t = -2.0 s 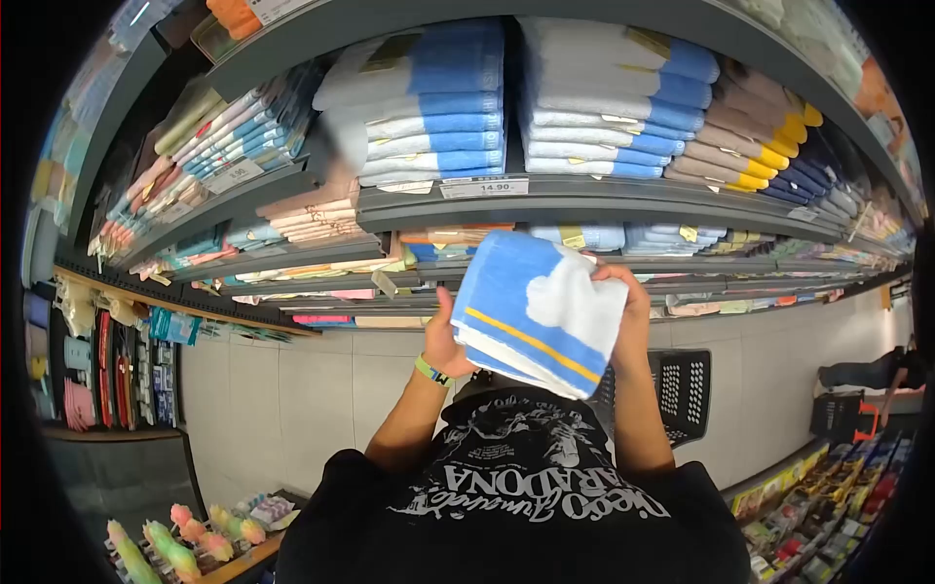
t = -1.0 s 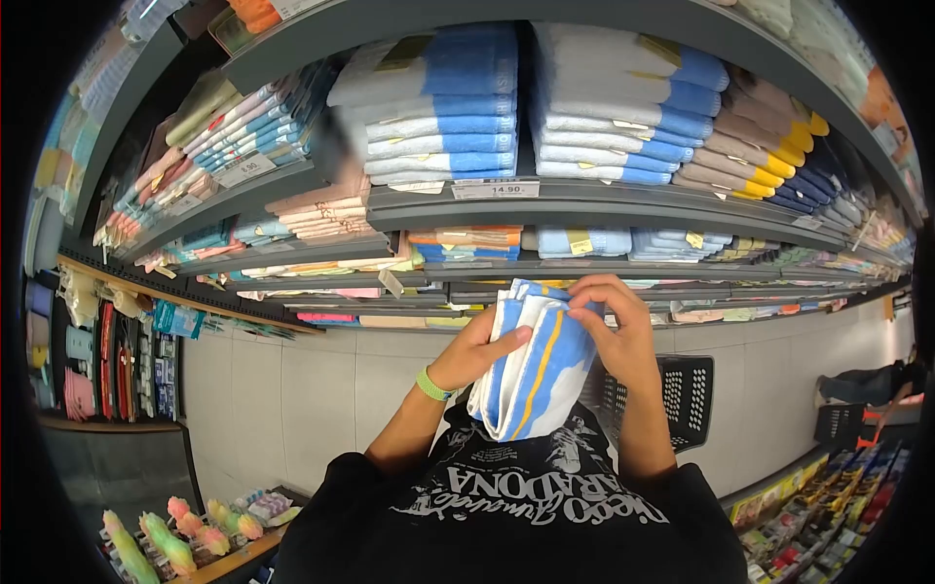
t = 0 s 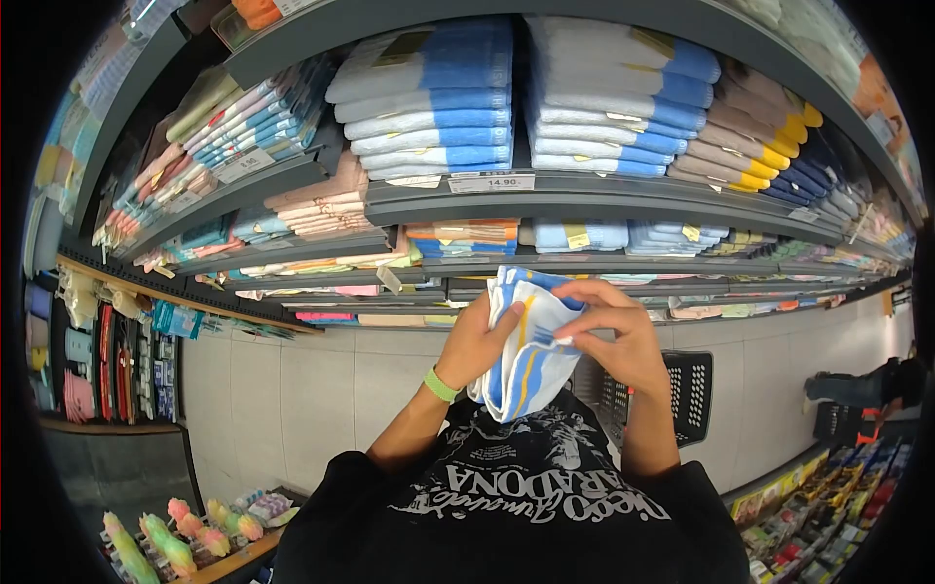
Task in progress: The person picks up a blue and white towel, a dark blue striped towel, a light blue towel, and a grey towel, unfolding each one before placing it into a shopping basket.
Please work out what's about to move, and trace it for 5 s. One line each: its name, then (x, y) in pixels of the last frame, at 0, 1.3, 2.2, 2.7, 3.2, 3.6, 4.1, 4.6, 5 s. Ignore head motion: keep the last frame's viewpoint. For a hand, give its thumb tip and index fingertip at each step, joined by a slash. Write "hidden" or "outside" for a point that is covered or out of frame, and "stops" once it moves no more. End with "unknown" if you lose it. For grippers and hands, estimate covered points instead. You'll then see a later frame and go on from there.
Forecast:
blue and white towel: (529, 343) (550, 342) (532, 366) (528, 374) (533, 337) (548, 317) (548, 318) (479, 350) (471, 349)
left hand: (521, 309)/(518, 297) (553, 326)/(544, 299) (504, 321)/(508, 305) (510, 327)/(505, 325) (488, 290)/(496, 286) (518, 339)/(520, 308) (507, 355)/(508, 322) (473, 311)/(526, 303) (474, 315)/(520, 306)
right hand: (571, 341)/(561, 329) (558, 338)/(558, 325) (573, 347)/(577, 315) (565, 322)/(562, 335) (563, 339)/(554, 323) (587, 335)/(579, 308) (566, 352)/(577, 307) (546, 402)/(506, 373) (541, 415)/(507, 390)

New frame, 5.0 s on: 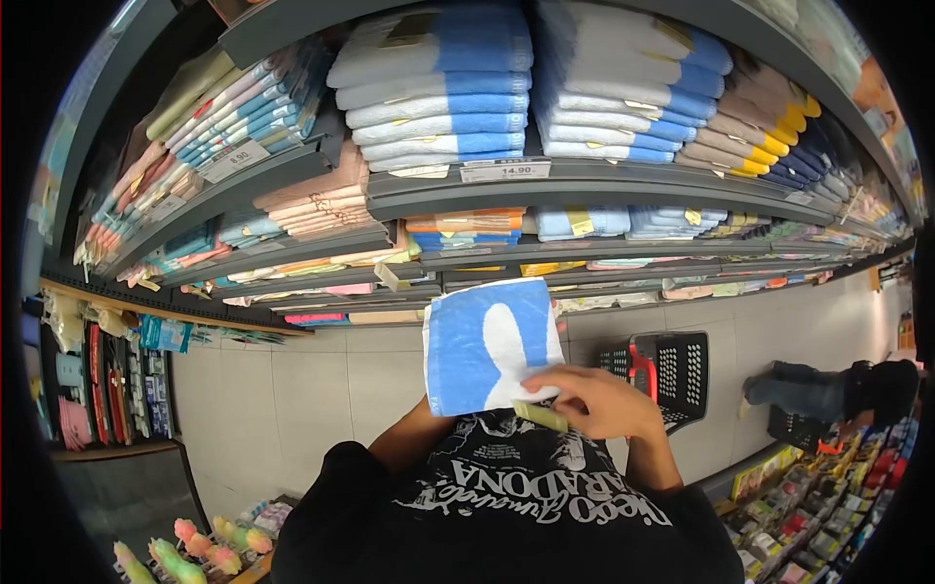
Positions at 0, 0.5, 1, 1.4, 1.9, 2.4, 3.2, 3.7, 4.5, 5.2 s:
blue and white towel: (491, 346) (449, 324) (429, 313) (444, 321) (520, 347) (637, 372) (671, 375) (630, 376) (630, 365) (630, 365)
left hand: (492, 310)/(537, 298) (448, 294)/(490, 271) (429, 285)/(464, 266) (451, 296)/(492, 292) (511, 303)/(536, 309) (613, 312)/(625, 333) (670, 365)/(667, 362) (628, 367)/(622, 359) (632, 369)/(629, 367) (545, 339)/(545, 345)
right hand: (567, 407)/(532, 385) (499, 397)/(492, 377) (498, 389)/(493, 369) (473, 369)/(488, 329) (550, 373)/(551, 348) (647, 402)/(649, 377) (672, 391)/(662, 394) (631, 386)/(623, 390) (626, 401)/(621, 401) (671, 372)/(658, 376)

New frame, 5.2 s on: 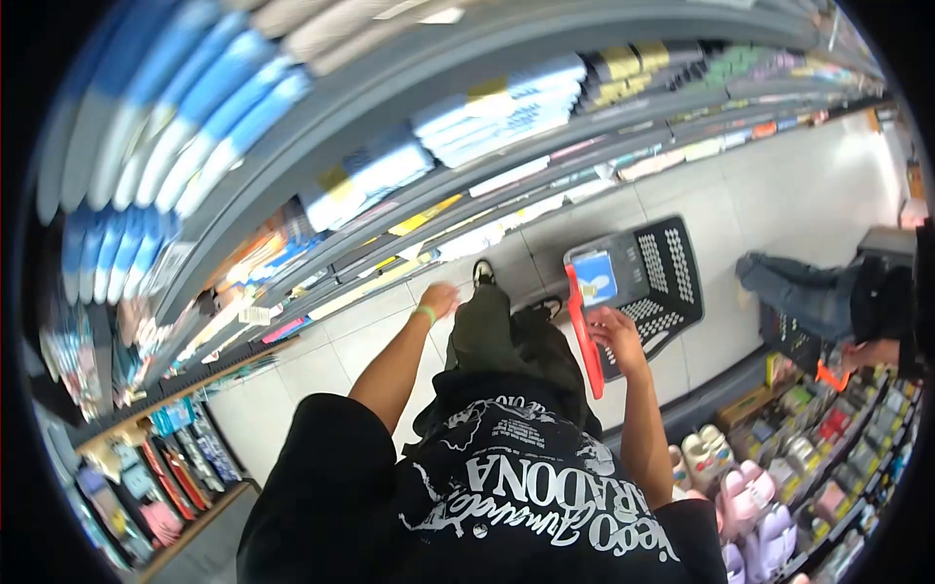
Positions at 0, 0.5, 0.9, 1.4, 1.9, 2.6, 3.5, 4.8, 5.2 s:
black shopping basket with red handle: (636, 285) (625, 296) (617, 293) (628, 275) (671, 260) (712, 229) (711, 207) (763, 182) (768, 182)
left hand: (456, 293)/(460, 298) (419, 339)/(422, 337) (401, 338)/(406, 339) (418, 353)/(422, 350) (436, 329)/(442, 324) (484, 311)/(490, 308) (482, 256)/(489, 255) (657, 55)/(664, 73) (745, 54)/(742, 67)
right hand: (606, 310)/(593, 315) (569, 320)/(578, 315) (558, 301)/(580, 312) (576, 283)/(597, 291) (635, 269)/(650, 276) (686, 230)/(697, 238) (691, 223)/(703, 221) (768, 188)/(768, 189) (770, 185)/(772, 184)

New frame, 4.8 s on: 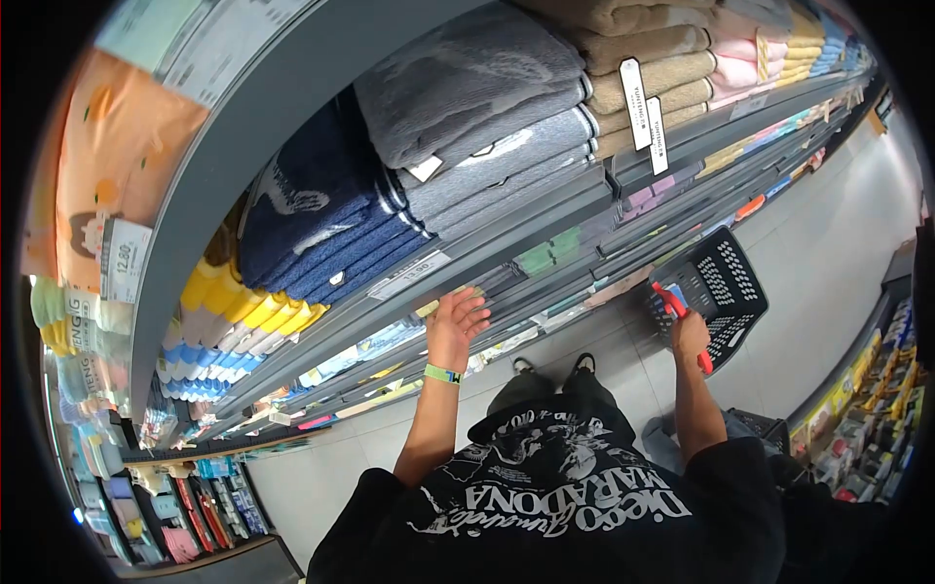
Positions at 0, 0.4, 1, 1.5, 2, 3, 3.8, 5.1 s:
black shopping basket with red handle: (707, 296) (718, 290) (730, 275) (789, 240) (828, 219) (859, 187) (880, 177) (883, 156)
left hand: (446, 290)/(472, 292) (511, 267)/(534, 265) (598, 282)/(610, 277) (592, 314)/(590, 319) (678, 264)/(674, 267) (787, 205)/(784, 209) (816, 193)/(812, 197) (823, 176)/(818, 178)
right hand: (684, 319)/(687, 319) (690, 313)/(697, 309) (710, 318)/(715, 313) (753, 258)/(765, 262) (797, 221)/(802, 227) (857, 212)/(858, 214) (878, 197)/(877, 199) (886, 174)/(887, 176)

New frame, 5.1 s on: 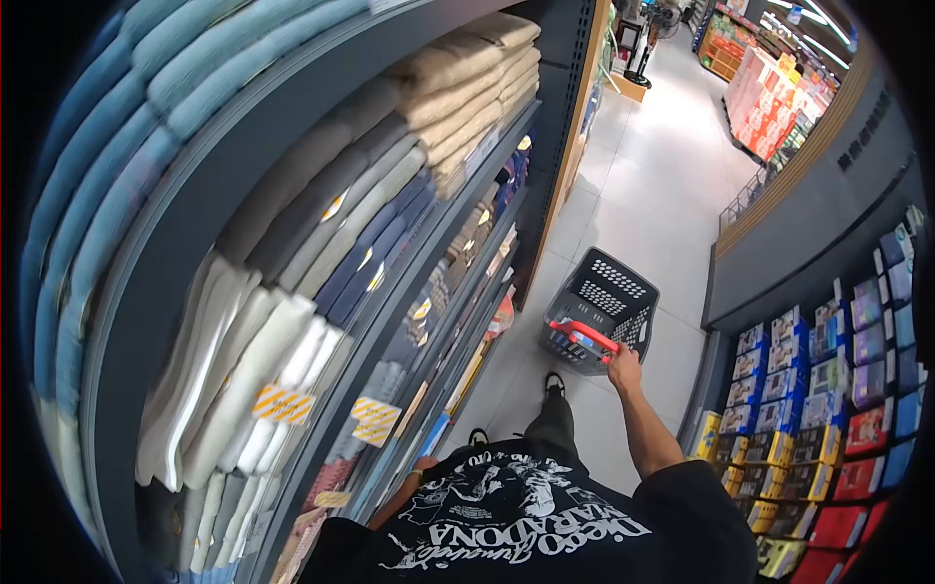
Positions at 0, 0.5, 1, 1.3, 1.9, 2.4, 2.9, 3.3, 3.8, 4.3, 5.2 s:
black shopping basket with red handle: (600, 310) (651, 248) (673, 229) (663, 235) (618, 260) (658, 173) stops
dark blue striped towel: hidden (510, 151) (510, 151) (510, 151) (510, 151) (510, 151) (509, 164) (523, 153) (587, 219) (580, 240) (564, 209)
left hand: (444, 472)/(441, 475) (497, 401)/(496, 404) (530, 386)/(530, 385) (507, 395)/(509, 396) (512, 411)/(513, 410) (508, 361)/(509, 356) (524, 358)/(525, 351) (524, 333)/(525, 328) (547, 281)/(554, 278) (527, 227)/(558, 226) (595, 220)/(574, 211)
right hand: (612, 352)/(618, 346) (636, 299)/(636, 299) (636, 279)/(637, 280) (627, 289)/(628, 290) (619, 318)/(622, 318) (528, 169)/(526, 169) (516, 139)/(512, 147) (529, 130)/(526, 129) (619, 198)/(606, 196) (618, 203)/(603, 201) (598, 221)/(592, 189)

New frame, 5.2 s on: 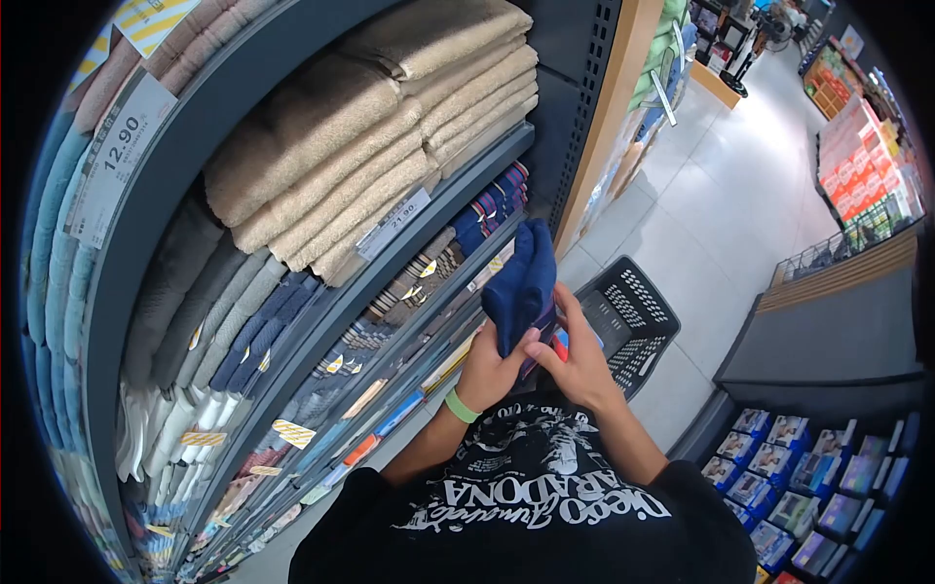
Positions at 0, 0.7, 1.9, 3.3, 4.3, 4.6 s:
dark blue striped towel: (523, 288) (550, 313) (503, 326) (462, 350) (488, 318) (488, 315)
left hand: (534, 336)/(523, 306) (517, 338)/(510, 305) (514, 375)/(508, 341) (418, 411)/(424, 353) (454, 364)/(440, 312) (449, 363)/(445, 318)
right hand: (530, 346)/(558, 283) (576, 311)/(572, 292) (494, 387)/(505, 343) (447, 413)/(444, 401) (477, 368)/(480, 365) (476, 365)/(479, 357)

